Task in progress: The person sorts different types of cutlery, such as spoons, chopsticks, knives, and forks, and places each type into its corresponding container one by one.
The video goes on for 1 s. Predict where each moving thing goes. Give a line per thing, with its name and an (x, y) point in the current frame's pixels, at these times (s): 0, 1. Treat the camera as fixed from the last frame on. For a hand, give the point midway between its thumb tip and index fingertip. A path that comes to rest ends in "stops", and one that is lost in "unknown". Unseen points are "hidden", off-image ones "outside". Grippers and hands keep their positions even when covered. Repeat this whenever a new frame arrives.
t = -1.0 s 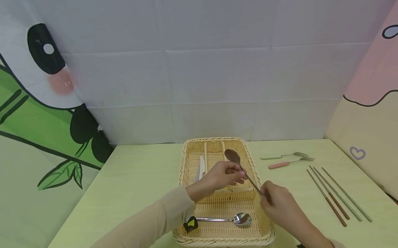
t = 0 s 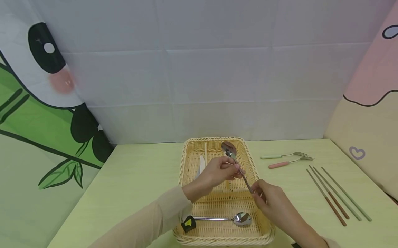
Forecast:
long metal spoon: (239, 169) (224, 180)
left hand: (233, 166) (226, 173)
right hand: (245, 193) (271, 188)

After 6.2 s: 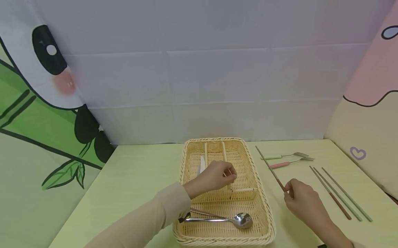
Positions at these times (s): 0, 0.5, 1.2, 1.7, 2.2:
brown-handled metal chopstick: (274, 174) (261, 177) (250, 174) (247, 170) (235, 158)
left hand: (230, 178) (237, 176) (239, 167) (236, 162) (225, 149)
right hand: (279, 193) (266, 192) (258, 193) (253, 189) (257, 189)

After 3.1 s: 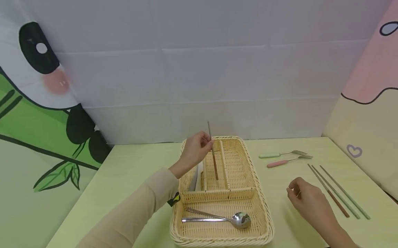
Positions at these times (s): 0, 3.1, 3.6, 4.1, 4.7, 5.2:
brown-handled metal chopstick: (213, 152) hidden hidden hidden hidden (203, 173)
brown-handled metal chopstick: (328, 191) hidden (326, 189) (313, 182) (296, 174) (279, 174)
left hand: (207, 143) (209, 172) (212, 169) (217, 163) (225, 162) (234, 163)

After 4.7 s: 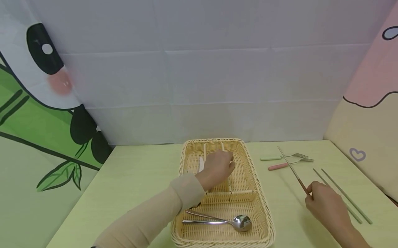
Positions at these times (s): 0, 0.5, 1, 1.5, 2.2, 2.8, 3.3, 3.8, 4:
brown-handled metal chopstick: (297, 176) (280, 176) (268, 176) (262, 176) (260, 176) (258, 174) (248, 158) (230, 149) (225, 148)
left hand: (227, 163) (236, 165) (244, 168) (246, 164) (246, 165) (246, 161) (236, 148) (221, 140) (217, 139)
right hand: (302, 195) (286, 194) (273, 194) (267, 194) (265, 194) (263, 192) (267, 193) (276, 194) (279, 194)

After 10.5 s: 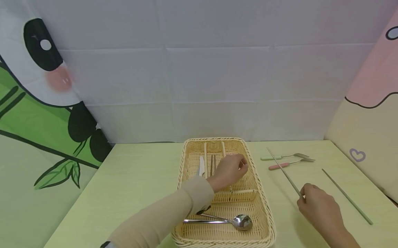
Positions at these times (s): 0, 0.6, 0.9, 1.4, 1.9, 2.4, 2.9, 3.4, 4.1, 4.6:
green-handled metal chopstick: (289, 178) (274, 181) (269, 180) (267, 180) (265, 177) (263, 175) (251, 165) (237, 156) (221, 154) (218, 160)
left hand: (241, 167) (252, 171) (254, 171) (253, 169) (253, 167) (251, 165) (241, 154) (229, 146) (215, 143) (214, 150)
right hand: (296, 199) (281, 200) (277, 201) (273, 201) (271, 199) (266, 195) (272, 192) (291, 185) (315, 186) (327, 188)

